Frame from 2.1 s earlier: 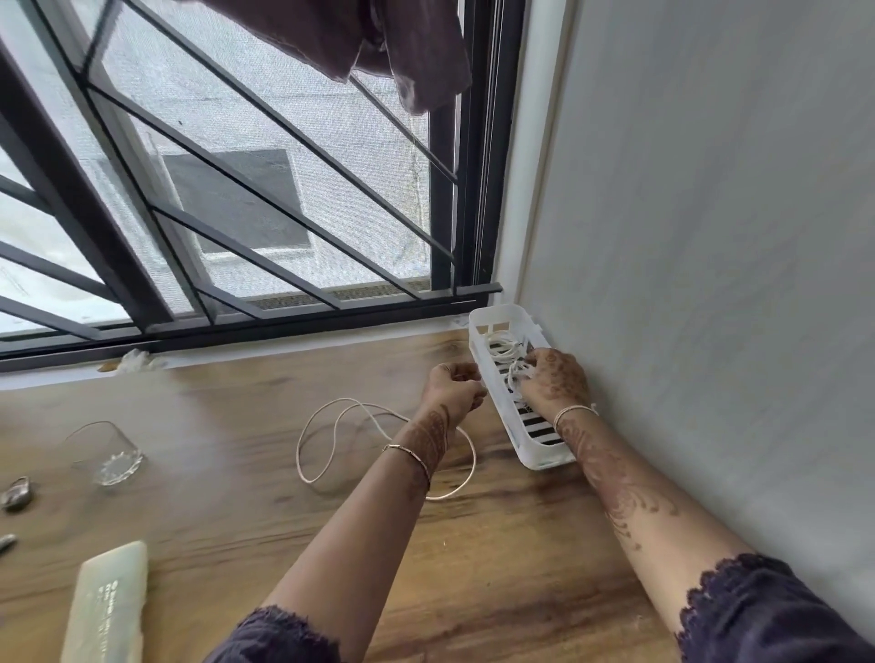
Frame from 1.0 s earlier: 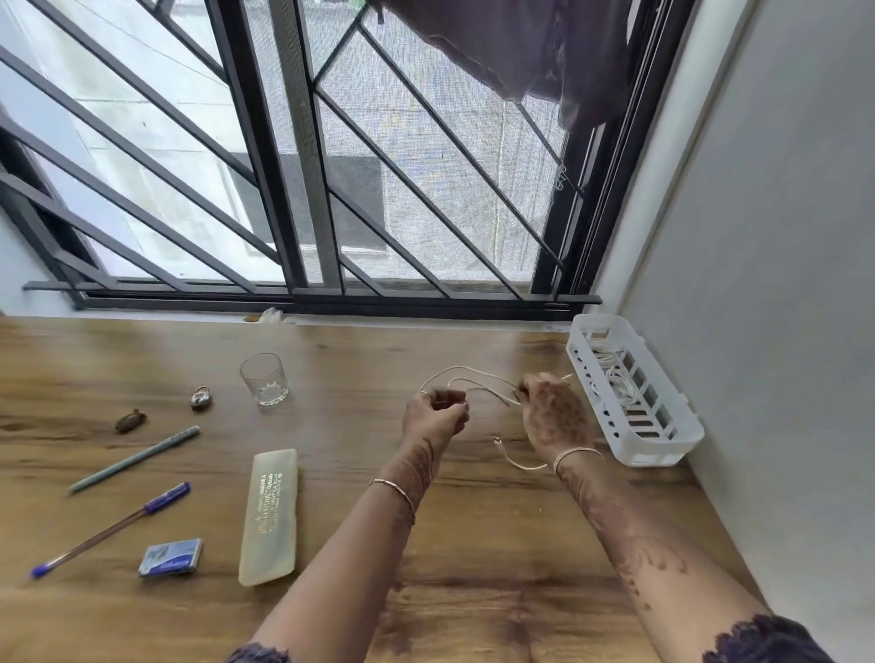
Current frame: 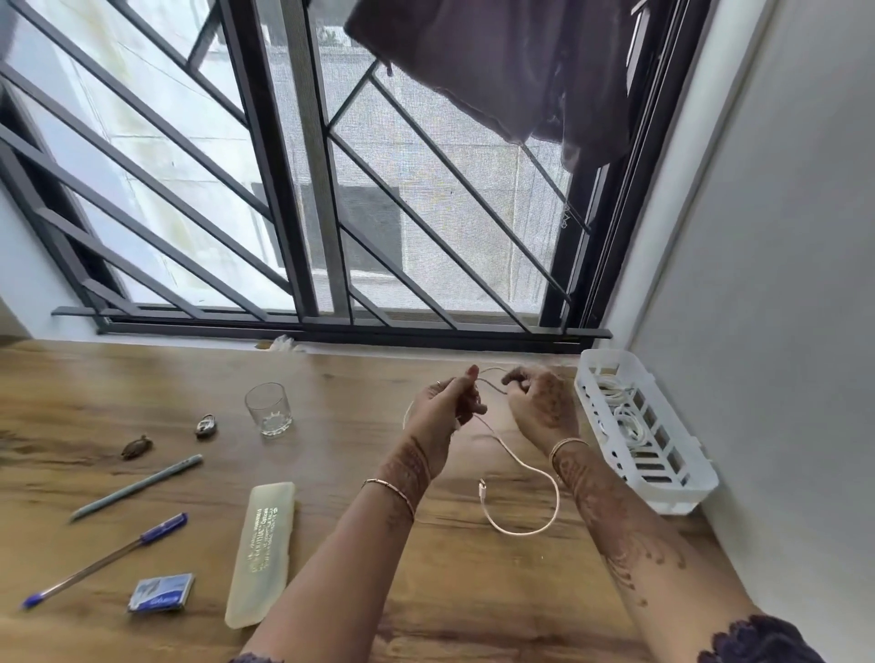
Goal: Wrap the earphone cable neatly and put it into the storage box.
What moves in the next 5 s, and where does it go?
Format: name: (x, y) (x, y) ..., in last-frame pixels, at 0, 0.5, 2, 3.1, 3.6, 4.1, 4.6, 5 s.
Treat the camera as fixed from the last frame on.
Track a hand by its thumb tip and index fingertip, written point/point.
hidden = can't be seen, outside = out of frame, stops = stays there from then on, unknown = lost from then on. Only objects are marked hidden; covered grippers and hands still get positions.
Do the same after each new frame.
white cable: (495, 431) (487, 426) (454, 418) (456, 380) (463, 381) (451, 376) (457, 388) (459, 391)
left hand: (480, 372)/(478, 394) (449, 354)/(473, 363) (445, 357)/(457, 360) (445, 343)/(460, 352) (456, 368)/(466, 388) (434, 340)/(444, 352) (441, 381)/(458, 399) (456, 378)/(478, 379)
right hand: (513, 383)/(498, 384) (473, 376)/(475, 398) (454, 407)/(451, 426) (453, 400)/(453, 414) (463, 356)/(473, 376) (461, 380)/(452, 386) (460, 373)/(463, 393) (470, 354)/(474, 377)

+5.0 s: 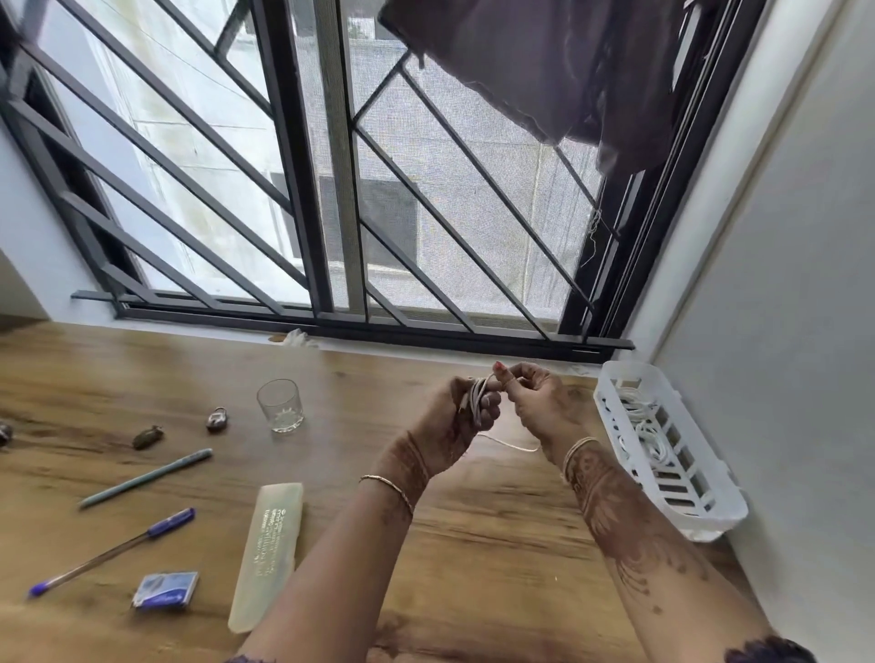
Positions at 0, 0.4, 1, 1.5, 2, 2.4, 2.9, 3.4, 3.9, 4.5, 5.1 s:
left hand: (474, 386)/(498, 389) (463, 364)/(484, 369) (471, 382)/(478, 408) (448, 368)/(447, 385) (452, 370)/(435, 394) (464, 381)/(446, 402) (471, 382)/(462, 401) (453, 372)/(466, 403) (440, 372)/(455, 408) (459, 375)/(466, 402) (459, 389)/(477, 403)
right hand: (491, 362)/(494, 386) (467, 410)/(467, 427) (486, 367)/(491, 386) (479, 390)/(471, 399) (490, 392)/(487, 403) (502, 390)/(512, 392) (495, 400)/(511, 403) (488, 395)/(479, 402) (460, 428)/(473, 406) (488, 400)/(493, 406) (501, 397)/(502, 403)

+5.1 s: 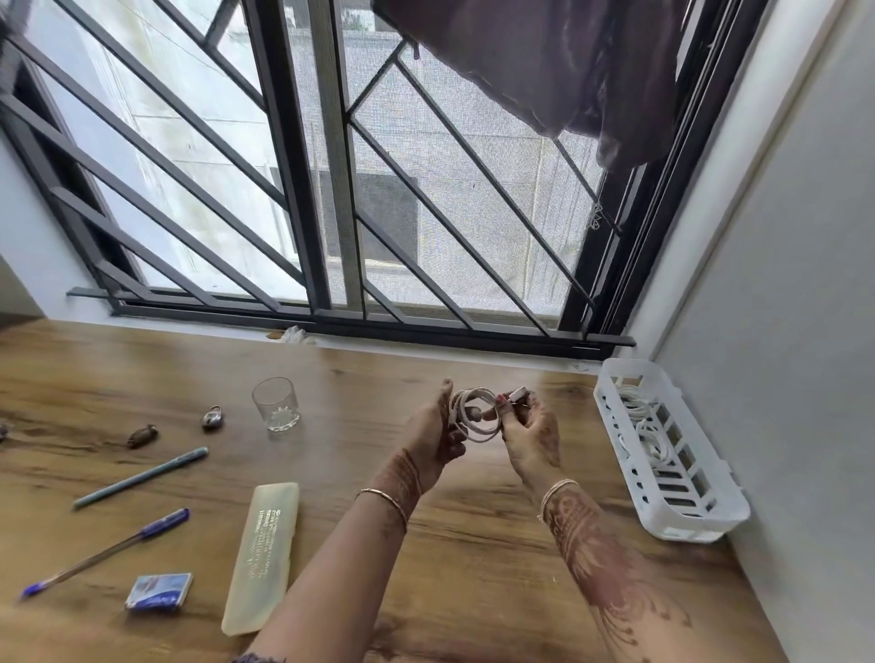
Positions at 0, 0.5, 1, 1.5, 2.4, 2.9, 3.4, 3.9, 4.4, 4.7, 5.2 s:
white cable: (476, 414) (472, 416) (479, 410) (481, 408) (476, 412) (479, 408) (472, 402) (474, 392) (500, 393) (571, 410) (670, 434)
left hand: (455, 387)/(474, 402) (464, 388)/(470, 402) (464, 383)/(474, 395) (466, 384)/(473, 395) (469, 391)/(472, 403) (475, 393)/(479, 404) (459, 388)/(465, 401) (460, 379)/(465, 392) (493, 390)/(493, 397) (562, 407)/(554, 412) (656, 420)/(649, 428)
right hand: (498, 395)/(499, 402) (533, 388)/(527, 396) (519, 399)/(536, 397) (498, 409)/(483, 420) (481, 412)/(489, 405) (486, 401)/(487, 402) (475, 409)/(491, 397) (501, 390)/(507, 392) (536, 389)/(541, 389) (600, 402)/(600, 399) (704, 428)/(704, 425)

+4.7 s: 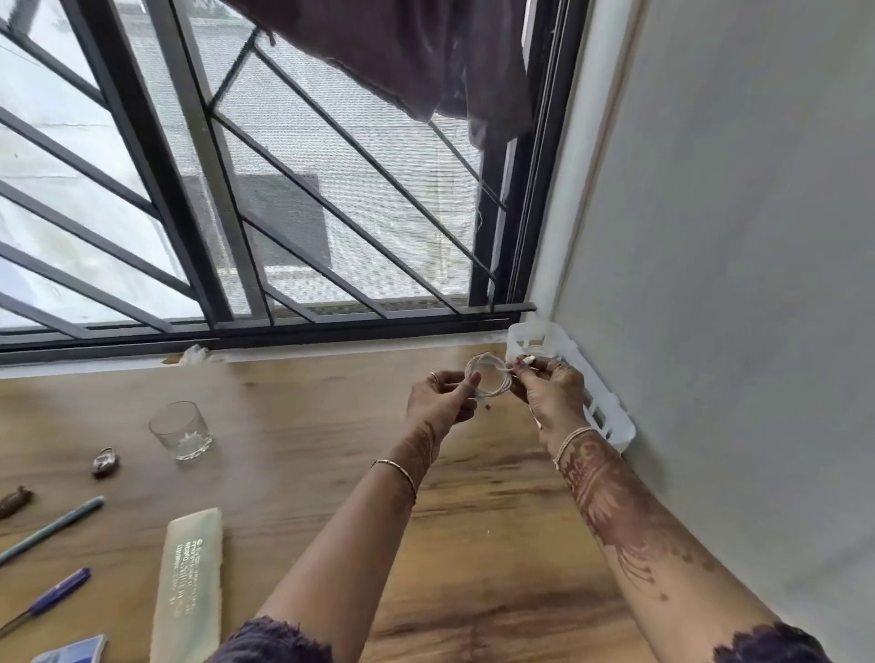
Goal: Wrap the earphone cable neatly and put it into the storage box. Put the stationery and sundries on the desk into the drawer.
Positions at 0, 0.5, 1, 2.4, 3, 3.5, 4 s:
white cable: (488, 376) (574, 381) (572, 413) hidden hidden hidden hidden
left hand: (479, 375)/(472, 380) (560, 372)/(556, 379) (546, 386)/(533, 385) (311, 556)/(315, 561) outside outside outside
right hand: (511, 364)/(512, 361) (600, 370)/(600, 368) (586, 400)/(577, 388) unknown

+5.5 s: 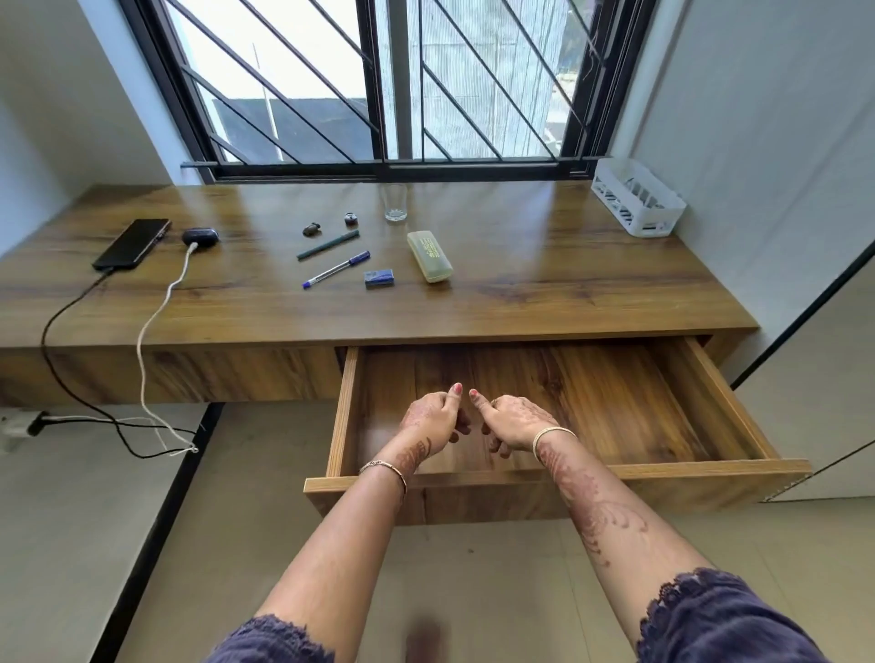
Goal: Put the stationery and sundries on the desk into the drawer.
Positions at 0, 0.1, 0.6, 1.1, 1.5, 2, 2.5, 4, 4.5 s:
teal pen: (328, 245) (328, 245) (328, 245) (328, 245) (326, 249) (318, 254) (367, 295) (405, 414) (405, 399)
blue-capped ballpoint pen: (336, 269) (336, 269) (336, 269) (336, 269) (331, 279) (344, 267) (391, 302) (432, 415) (432, 414)
left hand: (459, 378)/(471, 418) (459, 365)/(472, 402) (404, 279)/(406, 286) (324, 247)/(319, 236) (316, 251)/(318, 253) (318, 264)/(314, 263) (370, 294)/(364, 300) (406, 386)/(396, 383) (382, 297)/(380, 298)
right hand: (468, 385)/(485, 429) (467, 370)/(481, 408) (437, 279)/(439, 284) (340, 249)/(334, 248) (324, 251)/(339, 255) (330, 256)/(342, 249) (368, 294)/(380, 299) (423, 382)/(433, 379) (400, 304)/(407, 287)

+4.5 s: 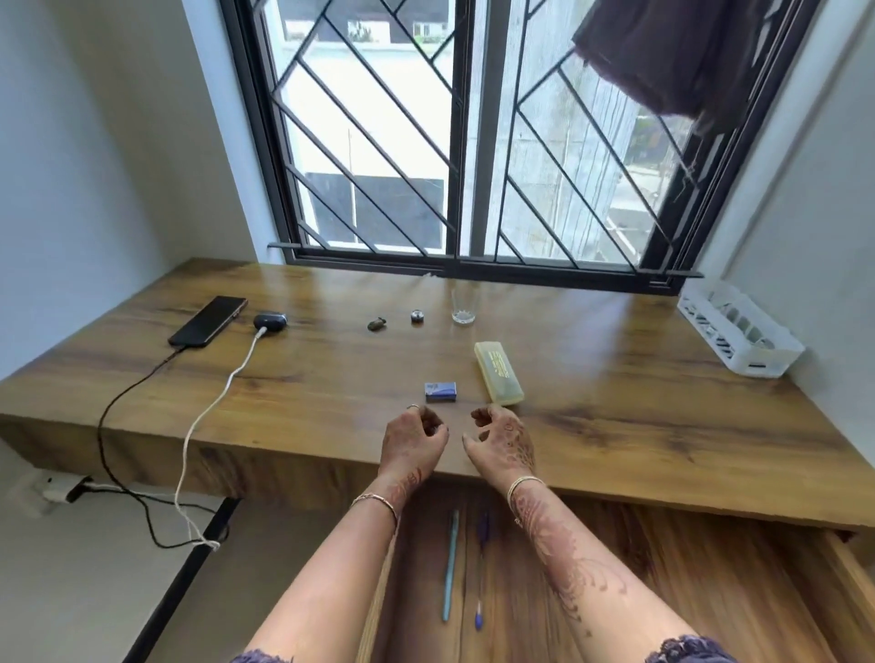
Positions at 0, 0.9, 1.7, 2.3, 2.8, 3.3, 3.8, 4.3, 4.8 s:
blue and white eraser: (440, 391) (424, 350) (427, 346) (490, 461) (553, 556) (558, 575) (563, 594) (563, 594) hidden
small brown trinket: (376, 324) (374, 319) (388, 340) (441, 450) (491, 554) (520, 571) (523, 586) (523, 586) hidden
left hand: (443, 424)/(441, 424) (380, 330)/(371, 323) (396, 349)/(395, 341) (457, 465)/(452, 445) (501, 569)/(497, 540) (524, 583)/(524, 555) (516, 559)/(509, 526) (482, 446)/(478, 423) (437, 364)/(435, 354)
right hand: (462, 434)/(471, 413) (417, 352)/(426, 345) (419, 355)/(431, 346) (479, 473)/(496, 459) (543, 563)/(559, 553) (542, 579)/(561, 563) (572, 539)/(577, 516) (523, 453)/(539, 410) (475, 391)/(523, 366)

